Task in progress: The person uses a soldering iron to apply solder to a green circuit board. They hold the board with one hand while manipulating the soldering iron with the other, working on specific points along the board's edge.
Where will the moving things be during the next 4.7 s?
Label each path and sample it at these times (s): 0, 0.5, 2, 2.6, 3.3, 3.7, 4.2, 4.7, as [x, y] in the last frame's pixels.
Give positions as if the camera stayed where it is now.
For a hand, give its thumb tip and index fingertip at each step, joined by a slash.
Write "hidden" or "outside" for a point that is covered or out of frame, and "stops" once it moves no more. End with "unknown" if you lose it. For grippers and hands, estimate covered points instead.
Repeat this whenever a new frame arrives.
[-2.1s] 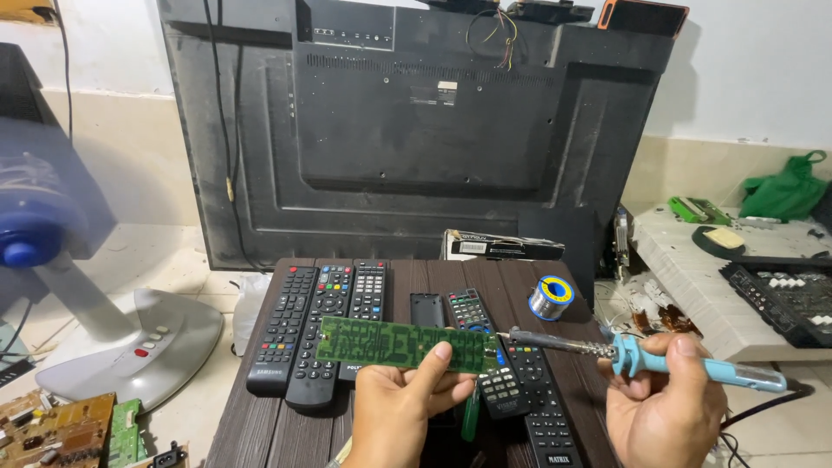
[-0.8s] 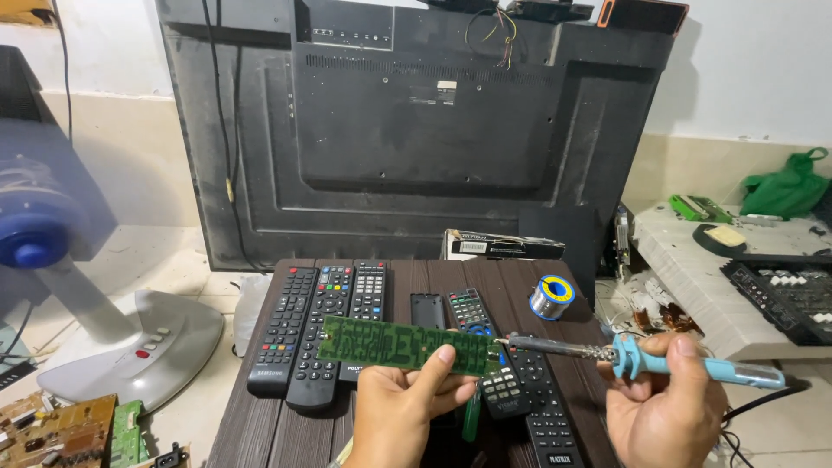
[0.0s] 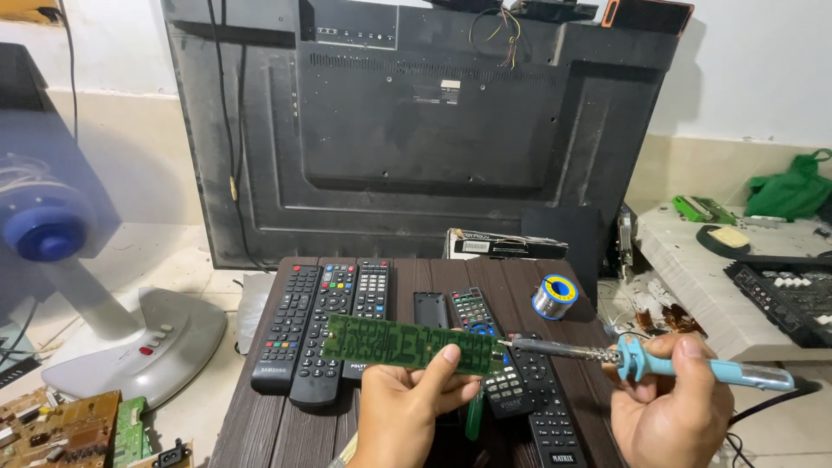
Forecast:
left hand: [457, 349]/[473, 379] [457, 348]/[473, 377] [457, 348]/[473, 379] [457, 347]/[472, 378] [459, 349]/[472, 383] [461, 348]/[474, 387] [461, 349]/[462, 398] [459, 346]/[467, 392]

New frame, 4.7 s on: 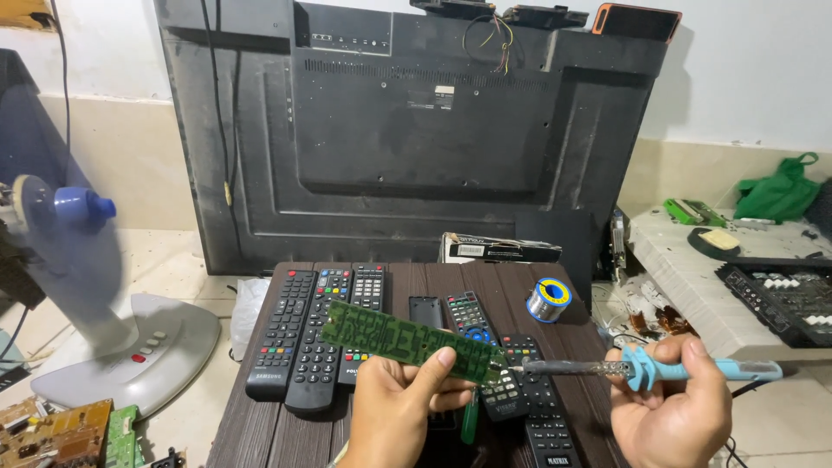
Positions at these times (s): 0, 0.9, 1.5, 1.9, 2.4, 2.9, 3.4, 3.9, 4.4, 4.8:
left hand: [454, 351]/[462, 396] [447, 352]/[445, 317] [455, 361]/[466, 337] [455, 360]/[466, 337] [456, 361]/[466, 339] stops
right hand: [693, 348]/[664, 359] [701, 363]/[670, 377] stops

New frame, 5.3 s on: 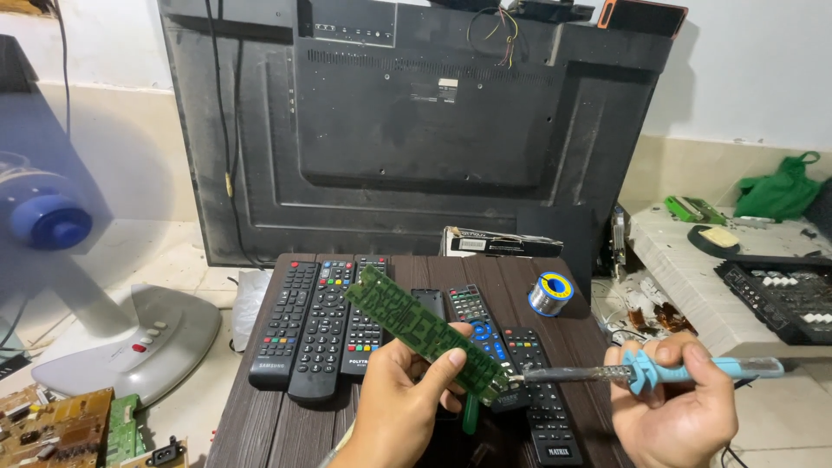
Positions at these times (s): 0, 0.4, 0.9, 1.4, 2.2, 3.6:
green circuit board: [428, 334] [428, 334] [427, 332] [429, 335] [427, 334] outside
light blue soldering iron: [643, 373] [641, 370] [641, 375] [644, 372] [645, 375] [714, 404]
left hand: [462, 351]/[471, 332] [463, 353]/[473, 332] [460, 350]/[469, 330] [462, 353]/[471, 334] [461, 351]/[469, 333] outside
right hand: [692, 352]/[667, 365] [689, 351]/[662, 363] [688, 352]/[665, 368] [691, 352]/[665, 367] [694, 354]/[671, 369] [765, 402]/[729, 420]

